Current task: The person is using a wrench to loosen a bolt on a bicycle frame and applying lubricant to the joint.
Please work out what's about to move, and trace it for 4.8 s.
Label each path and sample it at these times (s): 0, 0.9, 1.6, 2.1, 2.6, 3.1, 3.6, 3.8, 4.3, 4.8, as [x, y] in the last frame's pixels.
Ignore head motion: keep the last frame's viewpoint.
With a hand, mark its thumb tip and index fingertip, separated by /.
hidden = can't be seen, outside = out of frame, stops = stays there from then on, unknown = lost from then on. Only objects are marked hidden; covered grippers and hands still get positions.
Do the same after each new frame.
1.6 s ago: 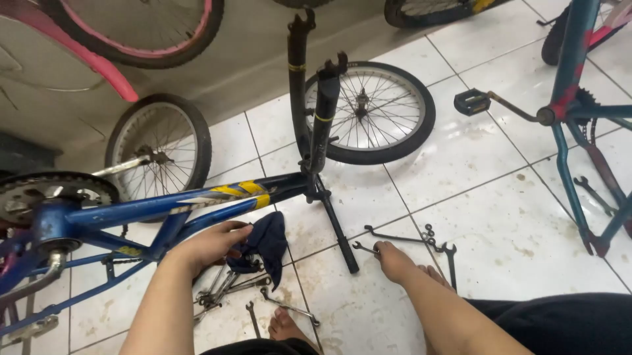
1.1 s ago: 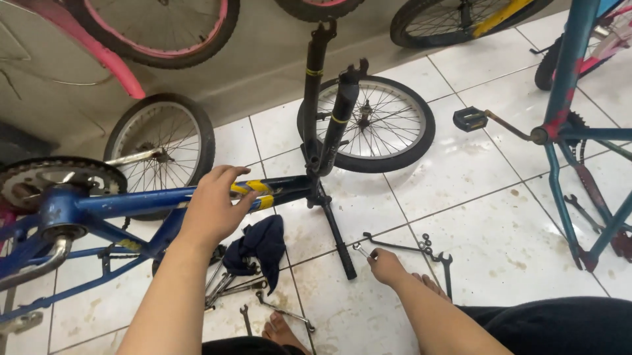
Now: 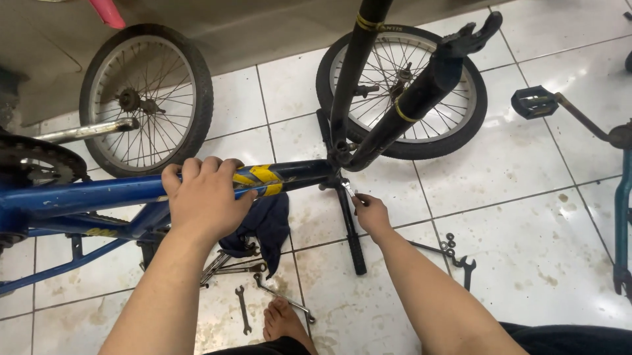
small silver combination wrench: [354, 195] [356, 189] [356, 191] [353, 192] [355, 189] [356, 185] [354, 186] [353, 197] [373, 224] [373, 224]
left hand: [250, 192]/[235, 167] [254, 191]/[235, 167] [249, 191]/[242, 163] [252, 192]/[244, 163] [236, 188]/[243, 166] [231, 191]/[246, 169] [231, 184]/[245, 164] [229, 183]/[246, 165] [226, 189]/[246, 165] [244, 186]/[249, 164]
right hand: [356, 198]/[360, 199] [360, 189]/[365, 189] [361, 192]/[360, 202] [359, 192]/[365, 201] [356, 185]/[370, 206] [355, 185]/[371, 205] [356, 188]/[367, 196] [353, 200]/[360, 210] [425, 203]/[445, 204] [581, 193]/outside

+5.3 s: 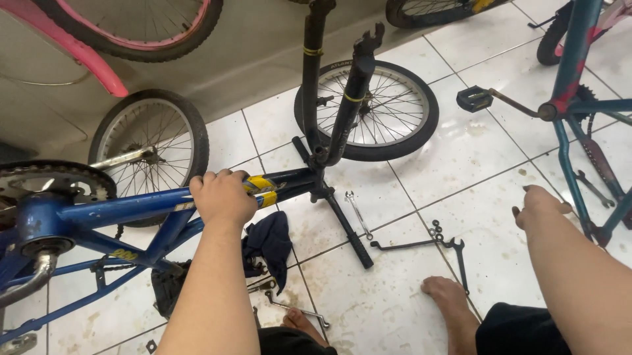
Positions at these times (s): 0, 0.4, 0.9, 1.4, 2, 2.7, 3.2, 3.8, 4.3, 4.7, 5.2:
blue lubricant spray can with red cap: hidden hidden hidden hidden [603, 256] [576, 262] [573, 257] [434, 184] [351, 216] [293, 218] [284, 215]
left hand: [247, 199]/[241, 178] [251, 171]/[253, 169] [258, 174]/[256, 171] [266, 180]/[262, 177] [269, 187]/[262, 178] [263, 190]/[258, 177] [266, 187]/[260, 175] [275, 190]/[264, 177] [352, 235]/[336, 188] [309, 221]/[291, 189] [297, 216]/[281, 181]
right hand: [530, 191]/[560, 204] [535, 192]/[560, 203] [596, 212]/[596, 202] [567, 191]/[591, 204] [471, 240]/[496, 252] [586, 241]/[604, 215] [604, 249]/[614, 246] [453, 176]/[449, 153] [357, 197]/[347, 174] [302, 207]/[297, 171] [298, 191]/[295, 184]

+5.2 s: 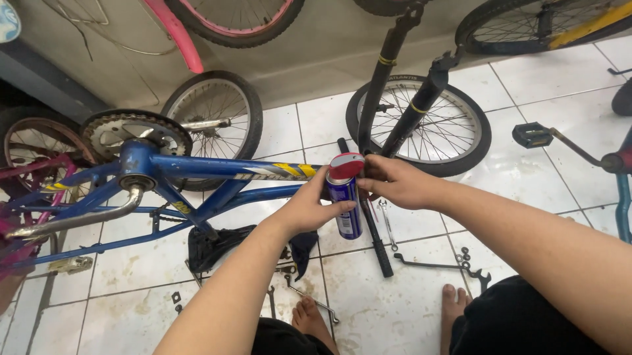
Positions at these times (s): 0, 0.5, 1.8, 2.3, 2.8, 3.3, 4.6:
blue lubricant spray can with red cap: [346, 199] [332, 199] [346, 201] [351, 210] [400, 233] [425, 229] [401, 232]
left hand: [354, 204]/[342, 170] [337, 211]/[331, 177] [338, 221]/[334, 188] [360, 223]/[352, 189] [403, 235]/[390, 207] [422, 225]/[408, 205] [273, 177]/[280, 159]
right hand: [359, 181]/[354, 175] [377, 176]/[377, 171] [383, 193]/[385, 193] [392, 198]/[385, 162] [378, 221]/[402, 174] [425, 185]/[419, 172] [389, 211]/[407, 196]

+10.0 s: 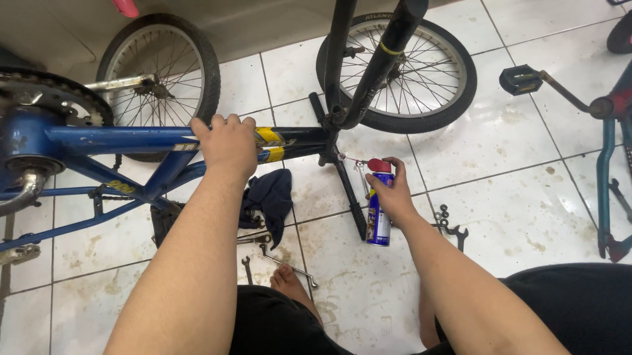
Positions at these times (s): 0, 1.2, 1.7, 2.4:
blue lubricant spray can with red cap: [380, 204] [386, 208] [324, 219] [255, 245]
left hand: [237, 151]/[245, 126] [257, 153]/[253, 126] [311, 243]/[316, 202] [260, 262]/[255, 237]
right hand: [367, 175]/[384, 160] [366, 187]/[384, 166] [320, 237]/[322, 197] [257, 272]/[250, 216]

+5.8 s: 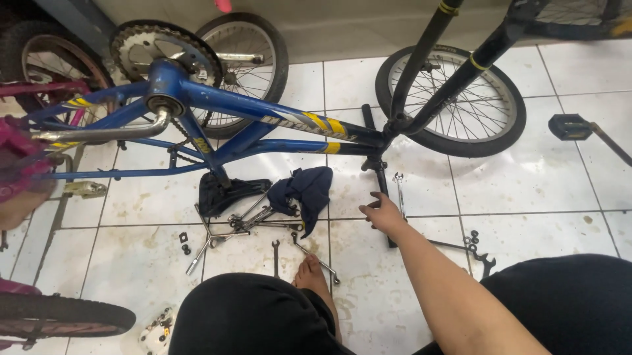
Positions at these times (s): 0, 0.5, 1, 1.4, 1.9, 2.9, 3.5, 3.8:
right hand: [362, 207]/[375, 195] [369, 215]/[379, 198] [426, 190]/[424, 176] [424, 193]/[424, 181] [405, 192]/[409, 185] [397, 205]/[406, 190] [408, 195]/[406, 203] [401, 193]/[403, 197]

